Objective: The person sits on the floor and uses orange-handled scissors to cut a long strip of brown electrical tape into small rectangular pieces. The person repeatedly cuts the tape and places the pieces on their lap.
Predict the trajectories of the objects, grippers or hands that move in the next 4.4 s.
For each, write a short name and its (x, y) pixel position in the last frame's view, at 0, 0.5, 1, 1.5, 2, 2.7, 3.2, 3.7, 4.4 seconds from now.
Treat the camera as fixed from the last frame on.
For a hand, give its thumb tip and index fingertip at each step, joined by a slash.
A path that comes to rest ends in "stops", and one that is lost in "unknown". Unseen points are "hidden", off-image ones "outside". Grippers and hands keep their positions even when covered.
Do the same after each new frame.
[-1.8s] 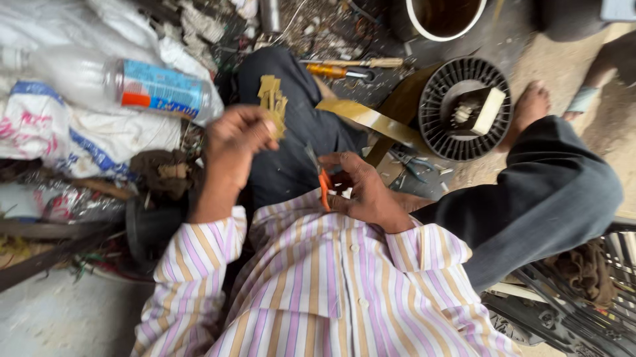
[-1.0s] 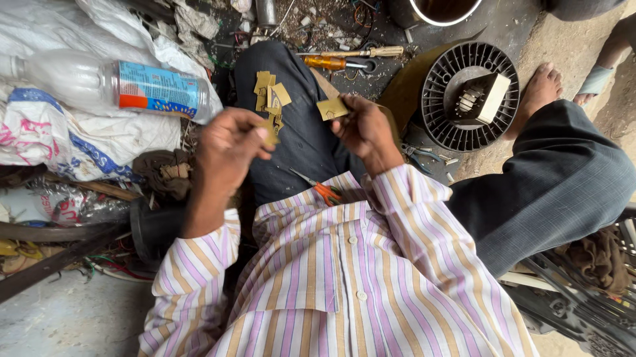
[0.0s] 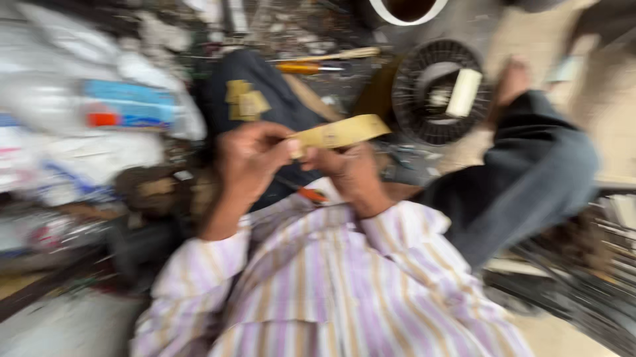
orange-handled scissors: (308, 193) (308, 193) (308, 193) (306, 190) (310, 175) (316, 175) (274, 194) (306, 197) (306, 197)
long brown tape strip: (343, 132) (356, 133) (346, 132) (339, 129) (340, 126) (351, 130) (336, 114) (378, 126) (345, 128)
small brown tape piece: (296, 146) (309, 144) (303, 143) (291, 139) (295, 136) (303, 149) (211, 103) (240, 124) (300, 137)
left hand: (297, 142)/(295, 136) (306, 142)/(305, 135) (299, 140)/(298, 135) (289, 133)/(286, 130) (292, 130)/(290, 127) (298, 143)/(297, 138) (219, 103)/(214, 94) (236, 119)/(234, 114) (300, 135)/(292, 126)
right hand: (312, 153)/(313, 140) (320, 149)/(323, 135) (315, 186)/(311, 169) (316, 205)/(305, 180) (316, 197)/(302, 165) (313, 195)/(306, 164) (296, 208)/(290, 201) (344, 98)/(327, 117) (319, 143)/(318, 129)

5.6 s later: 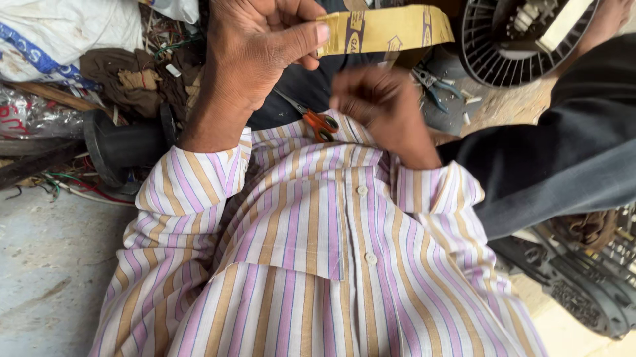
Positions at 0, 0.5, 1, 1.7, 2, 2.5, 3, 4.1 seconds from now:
orange-handled scissors: (313, 120) (305, 116) (330, 91) (330, 89) (326, 86) (324, 98) (305, 123) (328, 125)
long brown tape strip: (388, 30) (349, 24) (369, 10) (374, 23) (359, 17) (358, 40) (344, 59) (409, 74)
small brown tape piece: (327, 33) (301, 27) (307, 21) (314, 38) (309, 41) (301, 65) outside (352, 61)
left hand: (324, 22)/(319, 13) (288, 17)/(283, 11) (300, 13)/(292, 5) (306, 27)/(300, 18) (303, 33)/(298, 24) (292, 55)/(292, 47) outside (351, 51)/(350, 37)
right hand: (334, 99)/(333, 87) (314, 135)/(305, 103) (330, 131)/(321, 73) (327, 125)/(322, 68) (326, 120)/(319, 70) (325, 126)/(317, 83) (318, 134)/(306, 118) (383, 63)/(369, 34)

